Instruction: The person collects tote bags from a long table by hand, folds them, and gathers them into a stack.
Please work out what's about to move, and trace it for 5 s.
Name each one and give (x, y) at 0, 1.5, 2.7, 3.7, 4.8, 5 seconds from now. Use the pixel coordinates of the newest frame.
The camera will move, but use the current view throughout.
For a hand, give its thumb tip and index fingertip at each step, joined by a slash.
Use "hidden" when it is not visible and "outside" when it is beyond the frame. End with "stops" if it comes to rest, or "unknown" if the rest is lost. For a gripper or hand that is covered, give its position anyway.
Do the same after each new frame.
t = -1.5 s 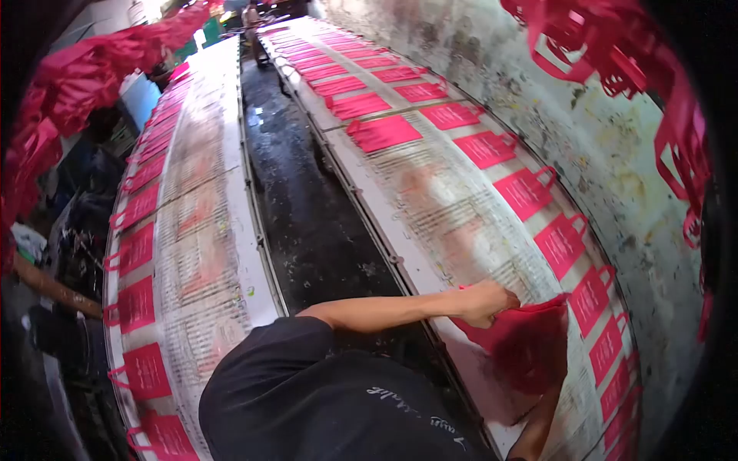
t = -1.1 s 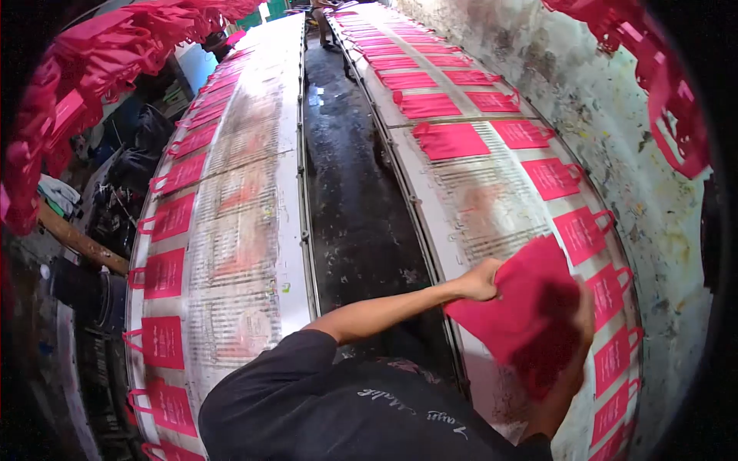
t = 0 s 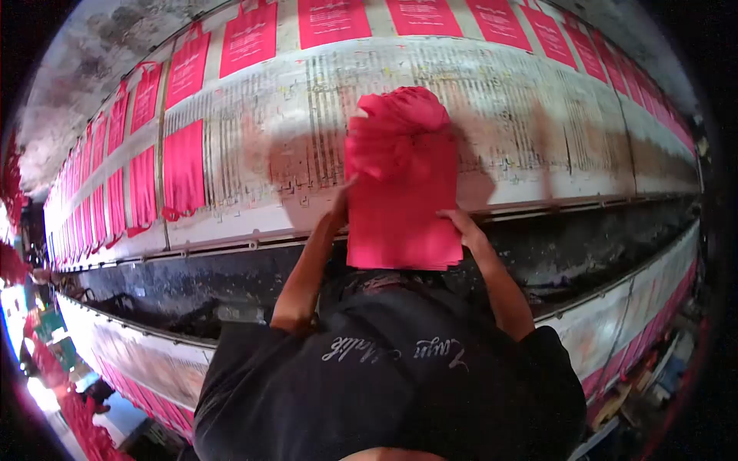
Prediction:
stack of pink tote bags: (401, 190) (371, 123) (338, 174) (318, 177) (239, 159) (236, 158)
left hand: (350, 180)/(372, 184) (327, 114)/(332, 90) (313, 179)/(314, 176) (295, 201)/(299, 201) (220, 198)/(222, 194) (216, 195)/(217, 189)
right hand: (437, 210)/(430, 206) (407, 153)/(425, 131) (368, 186)/(369, 185) (346, 165)/(341, 165) (286, 144)/(295, 144) (284, 145)/(292, 146)

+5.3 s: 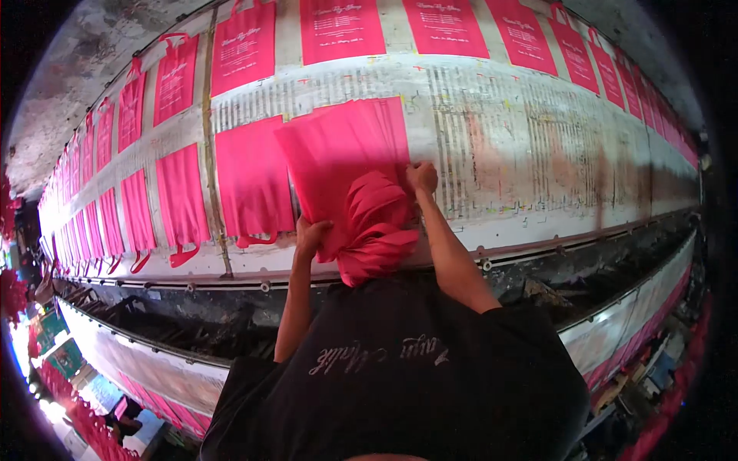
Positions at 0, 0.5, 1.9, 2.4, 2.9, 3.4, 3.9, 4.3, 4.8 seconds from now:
stack of pink tote bags: (349, 175) (349, 179) (473, 162) (464, 160) (457, 161) (471, 164) stops
plain pink tote bag: (397, 129) (397, 126) (351, 160) stops
plain pink tote bag: hidden hidden hidden (517, 132) (499, 126) (503, 131) (511, 132) (524, 134) (529, 153)
left hand: (330, 222)/(325, 211) (325, 213)/(325, 214) (451, 202)/(449, 201) (451, 194)/(448, 194) (443, 192)/(441, 194) (461, 201)/(460, 204) (463, 204)/(452, 202) (466, 202)/(458, 200) (455, 197)/(457, 198)
right hand: (408, 164)/(414, 167) (409, 161)/(405, 153) (516, 169)/(516, 168) (501, 164)/(504, 166) (495, 161)/(495, 165) (502, 167)/(500, 169) (512, 169)/(514, 163) (526, 173)/(531, 162) (521, 171)/(524, 157)

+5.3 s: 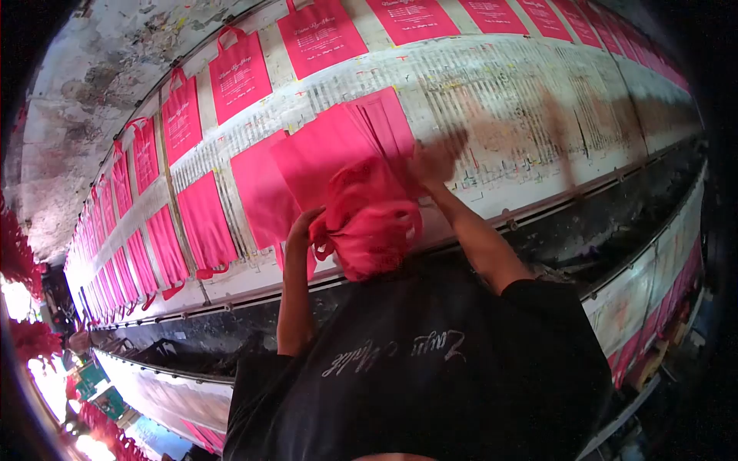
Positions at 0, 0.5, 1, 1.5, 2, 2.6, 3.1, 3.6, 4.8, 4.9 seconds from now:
stack of pink tote bags: (344, 179) (359, 189) (475, 131) (475, 137) (477, 133) (474, 133) (469, 144) (532, 129) (548, 121) (550, 120)
plain pink tote bag: hidden hidden (495, 93) (488, 100) (492, 98) (473, 120) stops
left hand: (322, 220)/(322, 211) (343, 225)/(341, 214) (470, 156)/(466, 153) (474, 171)/(469, 170) (481, 170)/(472, 170) (477, 168)/(468, 167) (455, 172)/(461, 175) (521, 163)/(519, 161) (548, 145)/(548, 147) (556, 146)/(555, 146)
right hand: (405, 152)/(409, 143) (409, 192)/(406, 166) (510, 133)/(506, 126) (513, 134)/(517, 138) (518, 133)/(521, 138) (522, 130)/(522, 122) (503, 139)/(498, 135) (560, 128)/(554, 119) (573, 117)/(571, 116) (574, 116)/(572, 116)

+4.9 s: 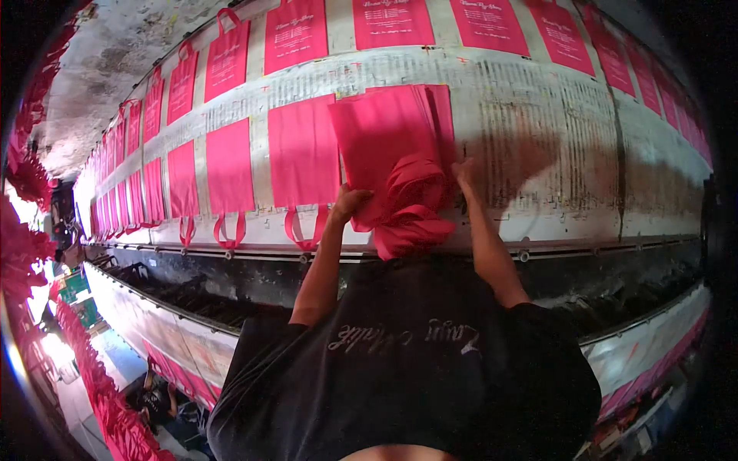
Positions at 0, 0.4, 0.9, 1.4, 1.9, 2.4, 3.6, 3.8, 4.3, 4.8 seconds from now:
stack of pink tote bags: (390, 159) (392, 156) (390, 157) (394, 182) (520, 157) (515, 155) (515, 159) (507, 172) (613, 168) (588, 163)
plain pink tote bag: (443, 124) (442, 119) (431, 137) stops
plain pink tote bag: hidden hidden hidden hidden (543, 124) (538, 127) (514, 142) stops
left hand: (370, 192)/(372, 192) (371, 193)/(370, 195) (368, 191)/(368, 190) (360, 211)/(366, 205) (491, 179)/(492, 180) (500, 194)/(501, 192) (493, 183)/(498, 185) (472, 206)/(477, 198) (577, 194)/(576, 184) (579, 190)/(579, 189)
right hand: (455, 156)/(460, 155) (455, 156)/(461, 155) (449, 156)/(456, 148) (432, 168)/(430, 171) (560, 153)/(562, 148) (556, 170)/(564, 156) (550, 172)/(548, 161) (538, 181)/(535, 175) (643, 178)/(639, 175) (609, 177)/(609, 175)

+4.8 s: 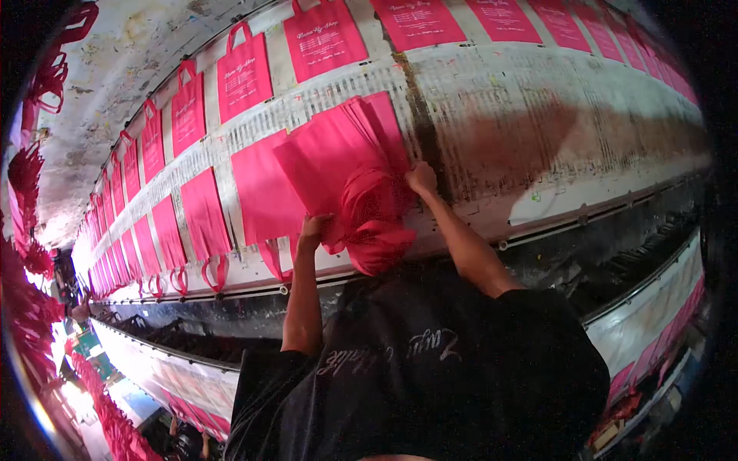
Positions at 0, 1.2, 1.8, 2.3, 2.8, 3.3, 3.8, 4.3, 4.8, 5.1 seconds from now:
stack of pink tote bags: (344, 175) (341, 176) (337, 201) (467, 136) (478, 142) (461, 148) (471, 147) (472, 169) (567, 116) (564, 134)
plain pink tote bag: (389, 127) (379, 148) stops
plain pink tote bag: hidden hidden hidden hidden (513, 105) (491, 112) (510, 106) (490, 129) stops
left hand: (324, 214)/(332, 211) (328, 215)/(332, 214) (319, 247)/(322, 234) (440, 171)/(446, 174) (453, 186)/(456, 182) (455, 187)/(447, 180) (447, 188)/(443, 181) (445, 209)/(445, 203) (535, 155)/(536, 153) (559, 171)/(555, 161)
right hand: (404, 173)/(411, 168) (394, 161)/(402, 155) (387, 189)/(382, 179) (515, 127)/(511, 131) (529, 138)/(527, 137) (511, 157)/(514, 158) (526, 144)/(522, 136) (521, 166)/(515, 160) (606, 127)/(604, 127) (591, 138)/(593, 143)

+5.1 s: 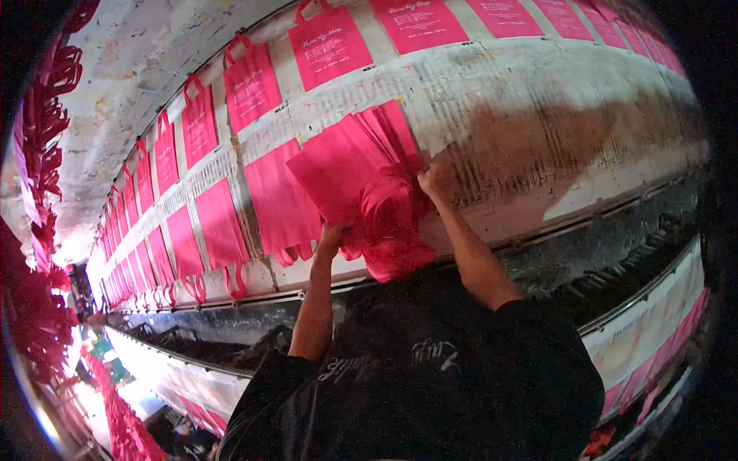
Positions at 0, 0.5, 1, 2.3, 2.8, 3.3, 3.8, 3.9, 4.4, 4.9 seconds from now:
stack of pink tote bags: (360, 182) (356, 183) (355, 180) (479, 145) (475, 146) (479, 147) (487, 165) (490, 162) (563, 104) (572, 125)
plain pink tote bag: (404, 131) (399, 126) (402, 149) stops
plain pink tote bag: hidden hidden hidden hidden (521, 102) (520, 100) (515, 117) stops
left hand: (350, 227)/(349, 215) (349, 220)/(347, 211) (348, 219)/(344, 214) (468, 187)/(459, 178) (461, 194)/(456, 189) (464, 186)/(458, 182) (466, 188)/(469, 184) (468, 194)/(469, 194) (560, 139)/(562, 142) (580, 159)/(569, 152)
right hand: (419, 171)/(427, 176) (424, 165)/(434, 175) (415, 159)/(416, 151) (525, 144)/(528, 146) (526, 148)/(534, 153) (525, 143)/(525, 134) (524, 164)/(518, 157) (525, 161)/(519, 155) (590, 119)/(587, 116) (596, 134)/(598, 138)

